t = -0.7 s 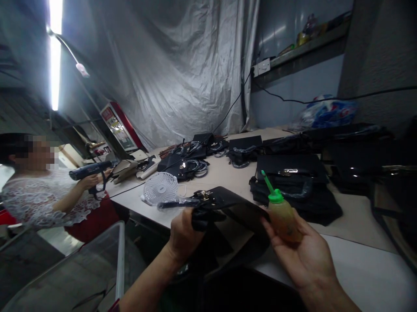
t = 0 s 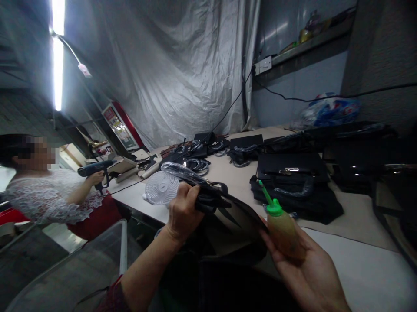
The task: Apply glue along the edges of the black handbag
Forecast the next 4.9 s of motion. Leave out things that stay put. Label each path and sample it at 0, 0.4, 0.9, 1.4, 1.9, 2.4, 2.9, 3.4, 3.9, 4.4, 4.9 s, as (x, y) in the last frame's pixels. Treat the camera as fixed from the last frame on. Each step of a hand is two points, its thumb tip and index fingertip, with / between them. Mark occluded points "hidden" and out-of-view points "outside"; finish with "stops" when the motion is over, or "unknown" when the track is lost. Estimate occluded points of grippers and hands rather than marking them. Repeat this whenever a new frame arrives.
glue bottle with green nozzle: (283, 232) (284, 253) (271, 235) (267, 221) (261, 215) (334, 217) (336, 257) (354, 296) (354, 285) (354, 274) (353, 263)
black handbag with wrapped handles: (225, 230) (231, 221) (237, 227) (230, 236) (232, 232) (239, 219) (247, 256) (227, 250) (230, 260) (238, 270) (237, 277)
left hand: (200, 197)/(200, 190) (215, 191)/(217, 188) (230, 195)/(231, 192) (248, 224)/(247, 211) (240, 201)/(240, 204) (200, 186)/(212, 186) (240, 209)/(236, 183) (251, 215)/(251, 211) (273, 241)/(262, 230) (264, 233)/(252, 228) (265, 233)/(257, 230)
right hand: (286, 222)/(278, 210) (289, 232)/(274, 225) (268, 216)/(257, 213) (267, 203)/(263, 202) (263, 201)/(257, 200) (357, 200)/(339, 195) (350, 240)/(331, 228) (377, 288)/(354, 274) unknown

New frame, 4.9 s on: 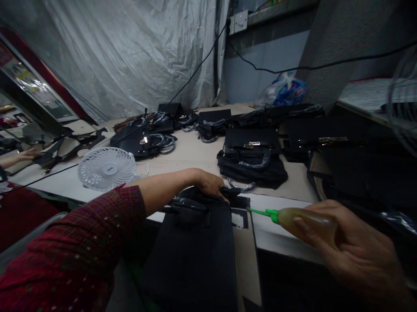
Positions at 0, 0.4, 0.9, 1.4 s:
glue bottle with green nozzle: (304, 224) (308, 225) (307, 233) (310, 235)
right hand: (296, 222)/(300, 216) (301, 221)/(302, 217) (296, 227)/(291, 226) (302, 231)/(298, 226)

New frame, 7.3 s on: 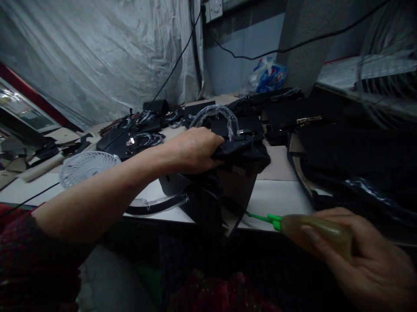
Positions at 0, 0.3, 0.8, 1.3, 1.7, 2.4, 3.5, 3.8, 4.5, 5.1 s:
glue bottle with green nozzle: (314, 235) (287, 228) (287, 220) (278, 230) (282, 228) (280, 241) (282, 226) (290, 222) (289, 228) (289, 244)
black handbag with wrapped handles: (215, 186) (216, 187) (215, 189) (213, 195) (213, 198) (199, 217) (206, 236) (208, 233) (208, 236) (208, 238)
left hand: (219, 162)/(216, 156) (217, 163)/(219, 153) (217, 164)/(218, 155) (214, 170)/(216, 159) (209, 174)/(212, 162) (199, 188)/(199, 185) (190, 230)/(195, 229) (194, 224)/(195, 226) (195, 227)/(192, 233) (193, 230)/(193, 234)
right hand: (312, 230)/(316, 222) (280, 225)/(289, 225) (280, 218)/(288, 214) (272, 225)/(280, 223) (274, 225)/(281, 224) (276, 235)/(276, 233) (279, 224)/(278, 223) (286, 219)/(288, 216) (284, 223)/(284, 221) (282, 234)/(281, 233)

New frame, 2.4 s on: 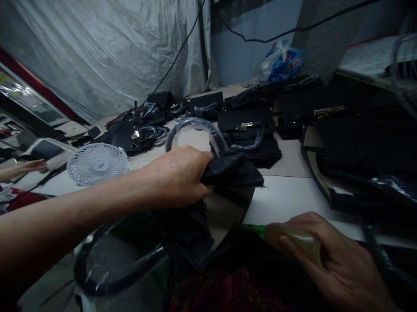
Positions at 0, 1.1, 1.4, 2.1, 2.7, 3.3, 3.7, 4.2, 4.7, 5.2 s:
glue bottle with green nozzle: (293, 241) (295, 225) (305, 221) (302, 227) (302, 244) (298, 235) (302, 250) (312, 250) (322, 249) (313, 257)
black handbag with wrapped handles: (205, 212) (212, 231) (214, 229) (214, 231) (214, 233) (212, 234) (214, 234) (219, 233) (218, 233) (220, 237)
left hand: (205, 182)/(205, 179) (195, 225)/(201, 223) (199, 219)/(200, 221) (200, 222)/(198, 228) (198, 224)/(199, 229) (198, 224)/(196, 231) (197, 224)/(200, 226) (205, 222)/(208, 225) (214, 213)/(211, 215) (213, 220)/(213, 222)
right hand: (288, 234)/(288, 232) (292, 223)/(290, 221) (300, 217)/(302, 214) (297, 222)/(297, 220) (294, 233)/(293, 232) (296, 235)/(297, 235) (297, 240)/(296, 240) unknown

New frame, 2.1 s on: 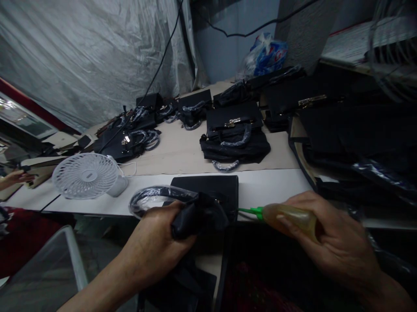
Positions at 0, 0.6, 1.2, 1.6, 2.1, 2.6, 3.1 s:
glue bottle with green nozzle: (289, 220) (289, 237) (286, 228) (290, 243) (298, 242) (307, 241) (300, 249)
left hand: (189, 226)/(187, 232) (187, 228)/(188, 233) (187, 228)/(186, 235) (186, 229)/(190, 230) (193, 225)/(196, 228) (201, 216)/(199, 218) (201, 222)/(202, 225)
right hand: (283, 216)/(284, 213) (281, 227)/(281, 226) (284, 228)/(285, 228) (284, 234)/(284, 234) unknown

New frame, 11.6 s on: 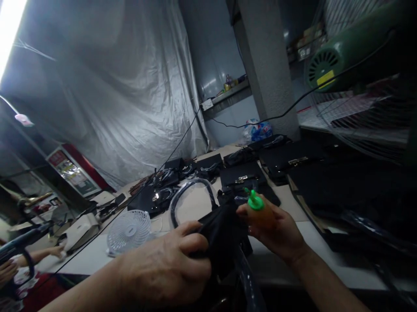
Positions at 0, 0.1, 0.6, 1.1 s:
glue bottle with green nozzle: (261, 214) (266, 212) (244, 206) (226, 212)
black handbag with wrapped handles: (225, 247) (226, 245) (227, 242) (204, 261)
left hand: (204, 283)/(194, 287) (204, 290)/(190, 295) (206, 277)/(201, 280) (218, 232)/(205, 205)
right hand: (258, 197)/(246, 202) (259, 199)/(248, 202) (238, 194)/(234, 196) (231, 198)/(225, 198)

